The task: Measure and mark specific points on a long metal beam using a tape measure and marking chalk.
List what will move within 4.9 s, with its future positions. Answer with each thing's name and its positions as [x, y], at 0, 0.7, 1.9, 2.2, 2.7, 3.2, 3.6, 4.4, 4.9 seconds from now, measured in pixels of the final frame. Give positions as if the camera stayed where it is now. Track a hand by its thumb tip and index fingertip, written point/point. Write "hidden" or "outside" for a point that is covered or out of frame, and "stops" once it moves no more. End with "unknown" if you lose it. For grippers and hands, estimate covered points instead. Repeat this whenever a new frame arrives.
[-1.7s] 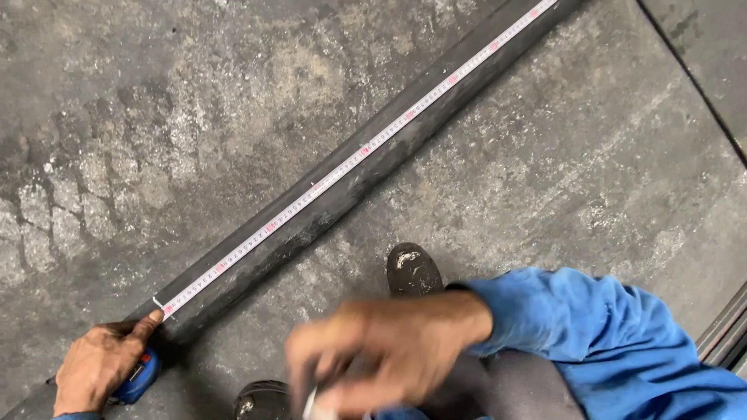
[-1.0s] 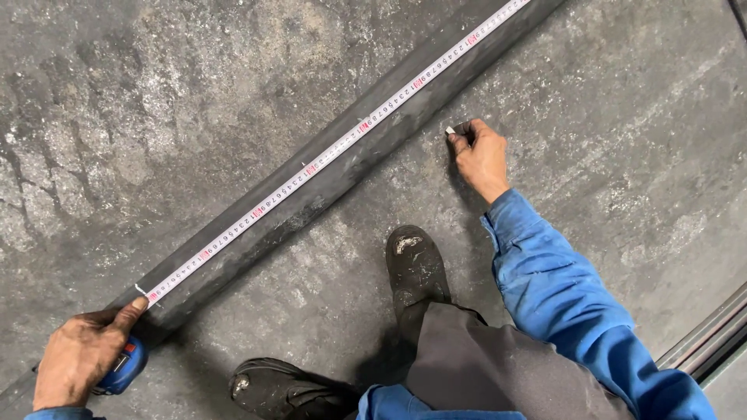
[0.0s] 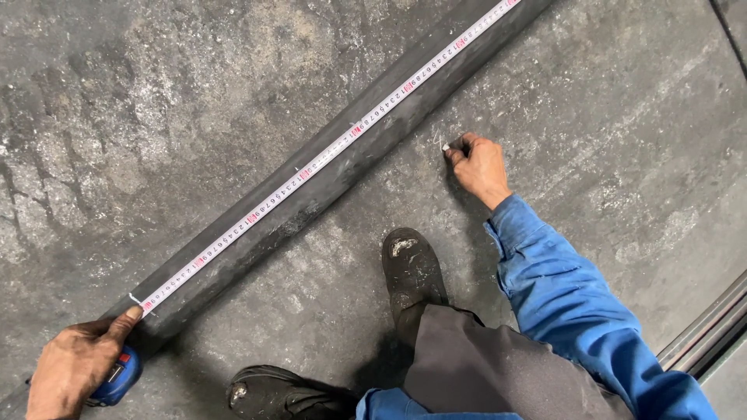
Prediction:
white chalk stick: [446, 148] [450, 133] [448, 137] [451, 143] [436, 166] [446, 170] [458, 164] [469, 163] [442, 154]
right hand: [453, 154]/[454, 154] [457, 142]/[455, 135] [459, 148]/[456, 142] [460, 152]/[458, 144] [444, 173]/[440, 169] [454, 175]/[455, 171] [464, 174]/[463, 167] [473, 172]/[474, 165] [452, 163]/[450, 150]

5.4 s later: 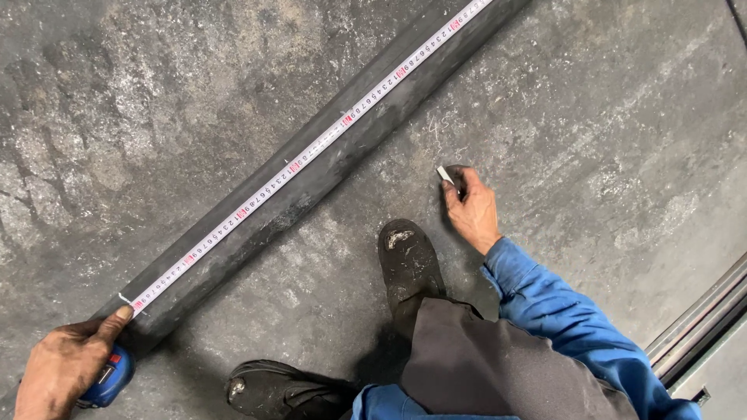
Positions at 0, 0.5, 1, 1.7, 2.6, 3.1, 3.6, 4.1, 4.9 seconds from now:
white chalk stick: [445, 175] [435, 194] [442, 186] [438, 186] [436, 188] [437, 183] [436, 178] [440, 181] [430, 176]
left hand: [126, 311]/[105, 332] [123, 314]/[104, 338] [123, 314]/[101, 341] [125, 315]/[105, 340] [126, 315]/[105, 337] [125, 315]/[100, 340] [124, 317]/[101, 344] [123, 320]/[102, 344] [117, 324]/[110, 350]
right hand: [450, 183]/[452, 170] [440, 208]/[442, 194] [445, 199]/[447, 184] [441, 199]/[443, 184] [439, 202]/[440, 187] [440, 195]/[442, 181] [440, 191]/[441, 177] [446, 190]/[445, 179] [434, 192]/[432, 177]

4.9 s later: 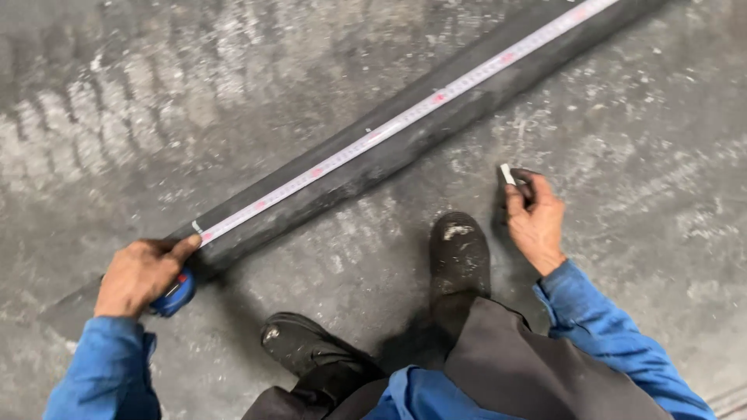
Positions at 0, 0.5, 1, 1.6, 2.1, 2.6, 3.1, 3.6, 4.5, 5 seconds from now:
white chalk stick: [508, 175] [466, 194] [545, 192] [545, 179] [544, 180] [527, 181] [535, 171] [550, 179] stops
blue tape measure: [174, 294] [181, 275] [190, 286] [194, 285] [191, 288] [177, 287] [178, 287] [195, 288] stops
left hand: [188, 242]/[176, 264] [199, 227]/[184, 249] [212, 233]/[194, 249] [214, 234]/[198, 254] [211, 234]/[193, 256] [192, 239]/[173, 263] [197, 232]/[185, 251] [218, 235]/[197, 253] stops
right hand: [508, 193]/[509, 176] [472, 206]/[469, 191] [548, 207]/[550, 189] [551, 194]/[553, 179] [551, 194]/[550, 181] [531, 196]/[532, 184] [547, 185]/[545, 173] [559, 198]/[559, 183] stops

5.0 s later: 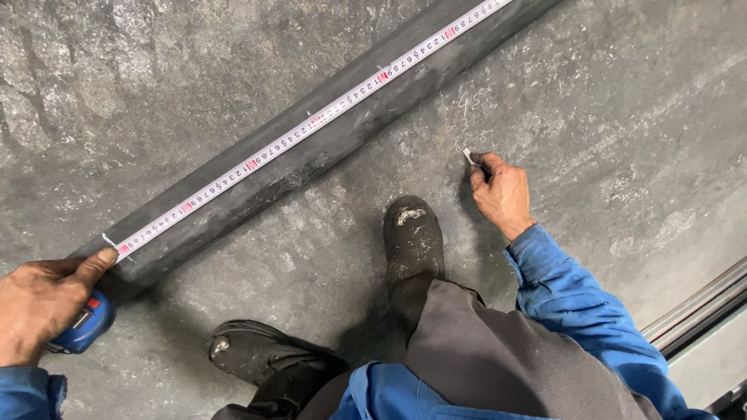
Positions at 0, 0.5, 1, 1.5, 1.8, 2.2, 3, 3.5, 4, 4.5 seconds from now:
white chalk stick: [469, 156] [470, 158] [469, 159] [469, 160] [464, 168] [462, 172] [461, 175] [461, 176] [462, 175] [463, 181]
right hand: [480, 172]/[475, 159] [480, 174]/[475, 160] [479, 174]/[475, 162] [478, 176]/[474, 164] [471, 183]/[469, 168] [469, 186]/[466, 176] [468, 188]/[464, 178] [469, 191]/[464, 178] stops

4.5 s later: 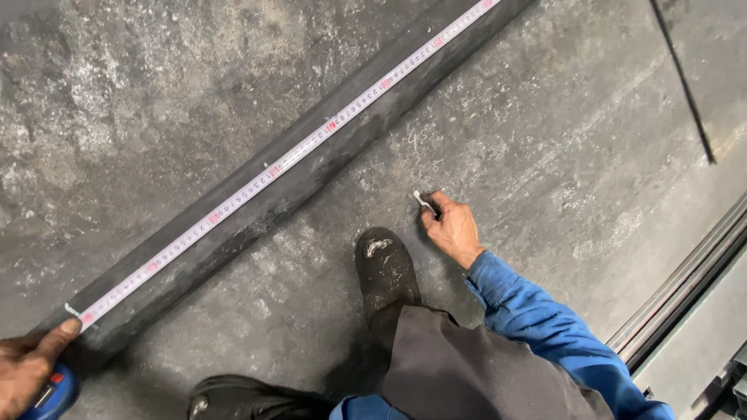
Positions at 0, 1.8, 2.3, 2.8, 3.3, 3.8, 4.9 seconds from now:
white chalk stick: [421, 201] [568, 17] [513, 90] [466, 152] [425, 204] [427, 201] [430, 208]
blue tape measure: [51, 396] hidden outside [10, 416] [59, 394] [46, 411] outside
right hand: [430, 211]/[422, 202] [573, 36]/[604, 12] unknown

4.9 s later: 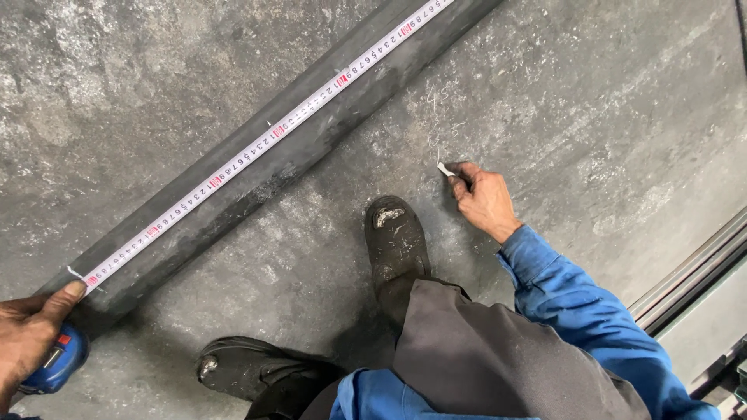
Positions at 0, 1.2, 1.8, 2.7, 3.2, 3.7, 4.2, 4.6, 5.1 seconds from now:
white chalk stick: [446, 170] [438, 155] [448, 141] [468, 153] [432, 190] [482, 174] [475, 187] [470, 174] [450, 177]
blue tape measure: [56, 362] [36, 390] [41, 360] [69, 359] [66, 361] [67, 362] [67, 357] [67, 359] [61, 361]
left hand: [74, 290]/[63, 310] [43, 313]/[28, 347] [55, 286]/[42, 318] [86, 289]/[74, 310] [83, 290]/[75, 314] [84, 291]/[74, 311] [85, 287]/[80, 312] [85, 290]/[76, 306] [80, 289]/[71, 313]
right hand: [459, 182]/[448, 167] [447, 170]/[445, 157] [457, 152]/[453, 139] [475, 166]/[472, 151] [451, 197]/[442, 185] [492, 187]/[489, 174] [487, 200]/[483, 187] [480, 190]/[477, 178] [460, 191]/[457, 179]

